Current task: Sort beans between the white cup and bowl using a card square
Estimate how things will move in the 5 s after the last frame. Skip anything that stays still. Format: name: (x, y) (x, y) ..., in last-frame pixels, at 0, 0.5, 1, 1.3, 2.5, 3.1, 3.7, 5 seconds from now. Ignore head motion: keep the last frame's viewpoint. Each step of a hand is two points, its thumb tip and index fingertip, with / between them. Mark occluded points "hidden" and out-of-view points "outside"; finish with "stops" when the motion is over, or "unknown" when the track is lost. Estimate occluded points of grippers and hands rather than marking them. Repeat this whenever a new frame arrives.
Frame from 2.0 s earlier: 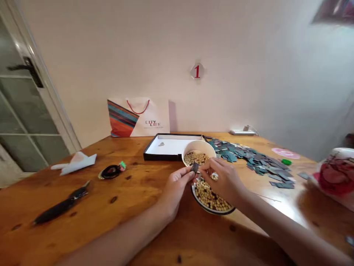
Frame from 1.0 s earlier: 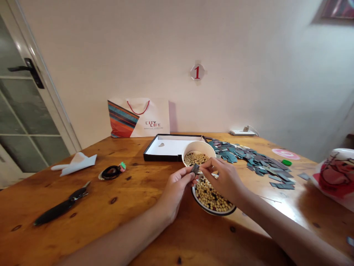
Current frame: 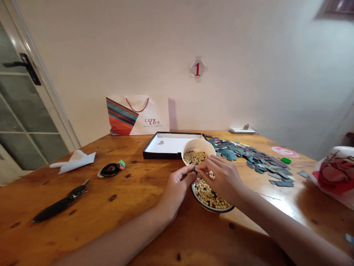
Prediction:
right hand: (200, 169)/(200, 171) (201, 169)/(201, 172) (200, 168)/(200, 171) (200, 168)/(201, 170) (203, 166)/(203, 168) (201, 169)/(201, 169) (200, 169)/(200, 169) (215, 154)/(213, 149)

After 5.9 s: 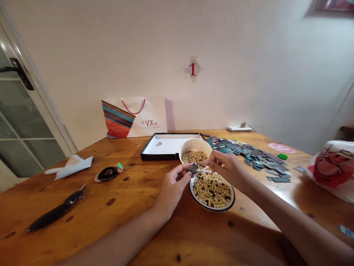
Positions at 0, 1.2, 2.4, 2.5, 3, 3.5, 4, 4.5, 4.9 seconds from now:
left hand: (193, 172)/(194, 165) (192, 171)/(194, 168) (189, 168)/(188, 165) (189, 168)/(188, 165) (189, 168)/(191, 165) (188, 167)/(192, 160) (193, 170)/(197, 173) (189, 167)/(193, 171) (190, 168)/(194, 174)
right hand: (205, 163)/(210, 169) (202, 167)/(196, 170) (204, 156)/(201, 156) (204, 156)/(201, 158) (202, 157)/(201, 157) (198, 166)/(197, 164) (197, 165)/(196, 163) (197, 166)/(195, 167) (197, 169)/(193, 172)

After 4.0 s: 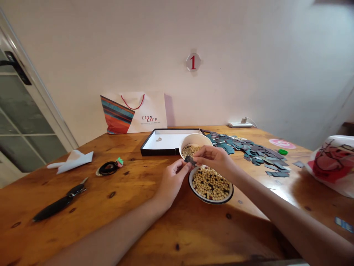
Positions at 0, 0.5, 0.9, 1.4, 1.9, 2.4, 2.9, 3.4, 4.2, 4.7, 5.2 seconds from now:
left hand: (192, 164)/(196, 167) (188, 161)/(192, 166) (189, 162)/(193, 168) (190, 162)/(194, 166) (190, 162)/(193, 166) (191, 164)/(194, 165) (191, 162)/(195, 164) (191, 163)/(194, 161) (190, 163)/(193, 163) (191, 164)/(194, 164) (192, 163)/(193, 160)
right hand: (196, 160)/(195, 158) (196, 161)/(194, 161) (196, 163)/(192, 166) (194, 162)/(192, 162) (196, 161)/(194, 164) (195, 162)/(195, 166) (197, 160)/(197, 164) (196, 161)/(196, 166) stops

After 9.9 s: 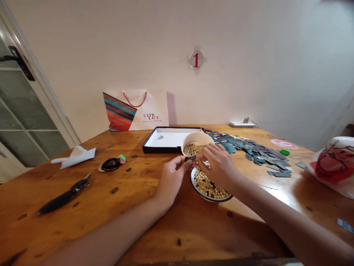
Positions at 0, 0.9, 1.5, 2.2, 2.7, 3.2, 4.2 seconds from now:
left hand: (194, 161)/(197, 160) (194, 160)/(197, 159) (193, 160)/(196, 158) (189, 160)/(191, 155) (188, 160)/(190, 157) stops
right hand: (200, 158)/(201, 163) (202, 157)/(204, 162) (204, 155)/(206, 158) (198, 155)/(195, 158) (196, 153)/(195, 155) (194, 156)/(197, 162) (193, 154)/(198, 162)

